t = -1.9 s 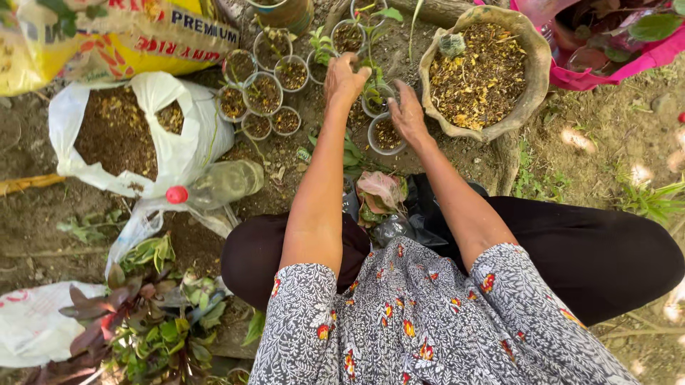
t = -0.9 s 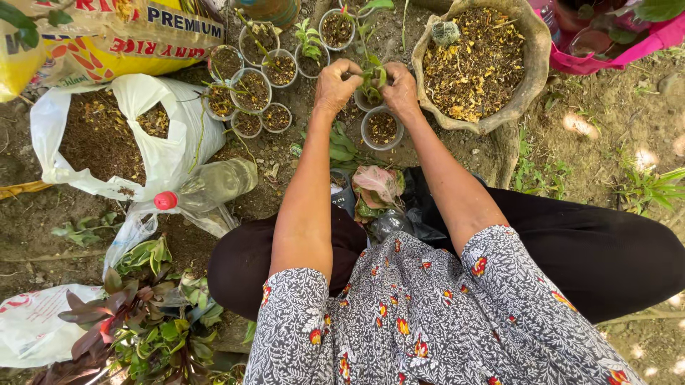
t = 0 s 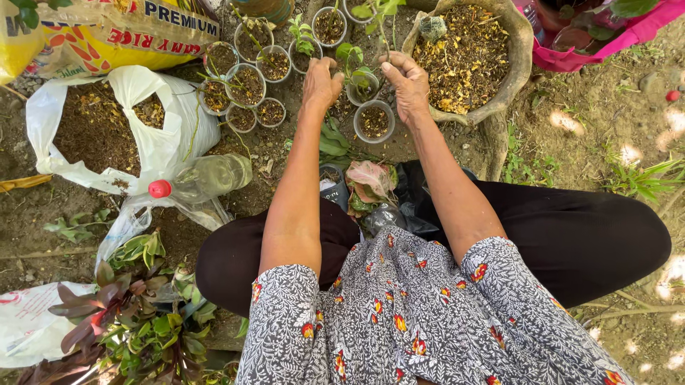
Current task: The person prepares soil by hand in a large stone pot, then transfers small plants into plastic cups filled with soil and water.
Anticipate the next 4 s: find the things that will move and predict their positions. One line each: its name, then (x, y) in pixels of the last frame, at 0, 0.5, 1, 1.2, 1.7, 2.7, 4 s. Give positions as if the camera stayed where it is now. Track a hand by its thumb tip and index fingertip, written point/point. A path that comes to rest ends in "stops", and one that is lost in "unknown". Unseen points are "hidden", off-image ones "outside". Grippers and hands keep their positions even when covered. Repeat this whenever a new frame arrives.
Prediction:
leafy cutting with red flower: (382, 24) (389, 22) (388, 21) (388, 22) (357, 9) outside outside
clear plastic cup with dark soil: (360, 7) (360, 7) (360, 7) (360, 7) outside outside outside
left hand: (342, 76)/(334, 65) (381, 65)/(375, 61) (368, 51)/(364, 50) (362, 49)/(358, 47) (339, 47)/(337, 48) outside outside
right hand: (382, 68)/(382, 62) (372, 78)/(374, 70) (375, 64)/(374, 54) (379, 48)/(392, 32) (353, 25)/outside (344, 3)/outside (352, 28)/outside

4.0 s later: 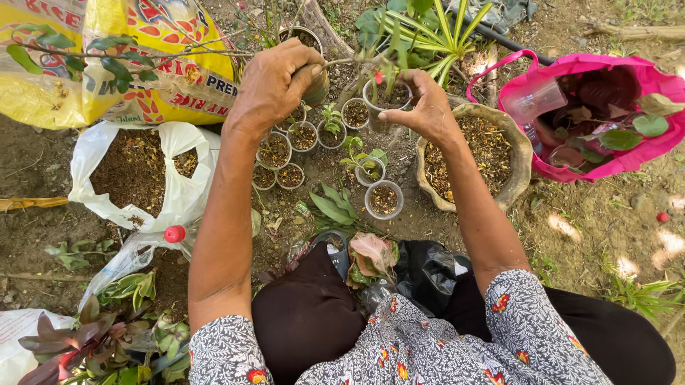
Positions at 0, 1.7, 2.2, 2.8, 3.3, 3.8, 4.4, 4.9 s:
clear plastic cup with dark soil: (387, 96) (347, 95) (352, 103) (350, 100) (350, 101) (354, 103) (356, 104) (373, 115)
left hand: (317, 67)/(317, 64) (271, 69)/(264, 75) unknown
right hand: (381, 120)/(399, 76) (365, 123)/(379, 99) (381, 116)/(379, 102) (383, 106)/(379, 92) (386, 111)/(383, 100) (385, 113)/(379, 105) (382, 116)/(381, 110) (382, 153)/(380, 143)

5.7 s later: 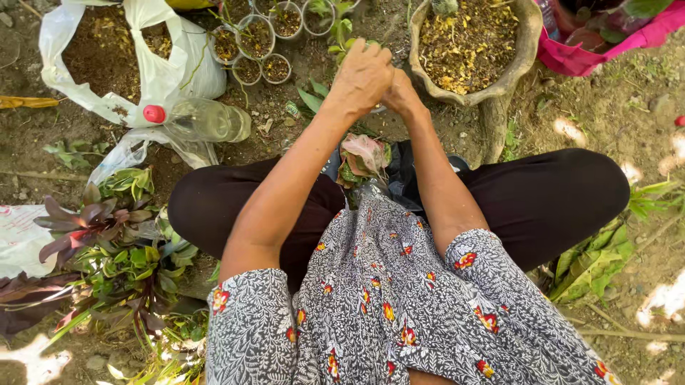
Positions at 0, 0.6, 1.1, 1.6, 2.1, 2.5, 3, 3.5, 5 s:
leafy cutting with red flower: (342, 24) (300, 40) (305, 54) (307, 59) (303, 71) (302, 76) (304, 71) (313, 70) (339, 74)
left hand: (382, 75)/(380, 73) (363, 73)/(363, 78) (366, 81)/(366, 87) (367, 84)/(366, 89) (360, 91)/(362, 93) (365, 90)/(365, 92) (363, 91)/(362, 94) (369, 89)/(369, 92) (380, 93)/(379, 99)
right hand: (370, 84)/(372, 73) (377, 117)/(380, 95) (385, 119)/(387, 94) (385, 116)/(387, 90) (391, 116)/(383, 96) (386, 116)/(377, 99) (378, 114)/(383, 92) (375, 119)/(377, 91) (385, 137)/(383, 128)

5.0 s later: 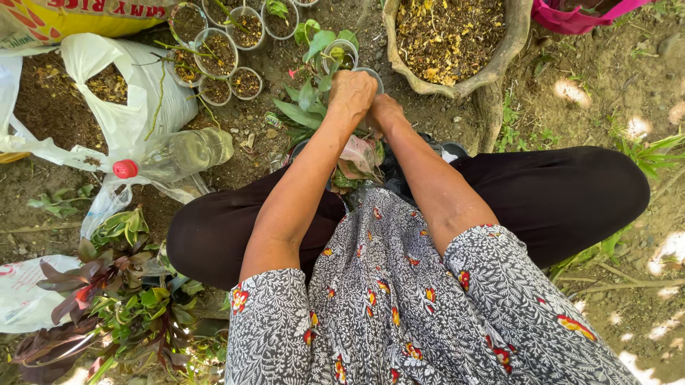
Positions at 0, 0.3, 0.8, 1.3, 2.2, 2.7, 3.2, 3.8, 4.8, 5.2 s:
leafy cutting with red flower: (315, 73) (321, 71) (319, 66) (318, 65) (317, 61) (318, 57) (318, 55) (314, 62) (348, 61) (352, 62)
left hand: (364, 86)/(363, 93) (368, 88)/(367, 92) (366, 86)/(365, 88) (365, 84)/(365, 86) (364, 82)/(365, 84) (363, 84)/(363, 86) (364, 82)/(363, 85) (366, 86)/(363, 73) (348, 102)/(344, 101) (352, 106)/(347, 98)
right hand: (376, 130)/(372, 121) (370, 120)/(370, 113) (362, 119)/(366, 112) (385, 100)/(381, 88) (364, 127)/(367, 92) (368, 116)/(364, 106) (375, 112)/(370, 85) (357, 91)/(362, 77) (363, 95)/(360, 83) (363, 94)/(357, 84)

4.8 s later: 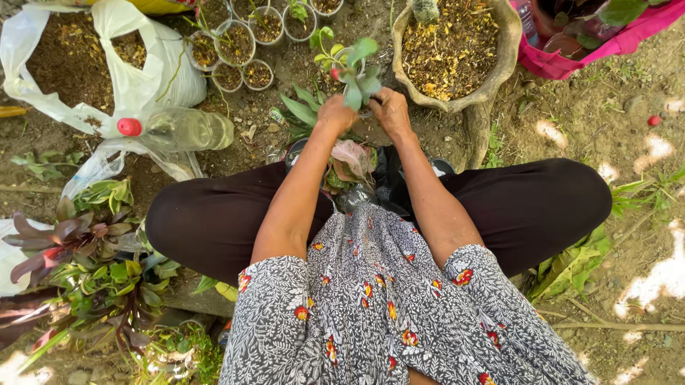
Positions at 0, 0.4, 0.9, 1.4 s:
leafy cutting with red flower: (356, 75) (360, 76) (344, 77) (339, 79)
left hand: (352, 112)/(348, 111) (356, 115)/(351, 108) (361, 109)/(349, 85) (361, 113)/(364, 98)

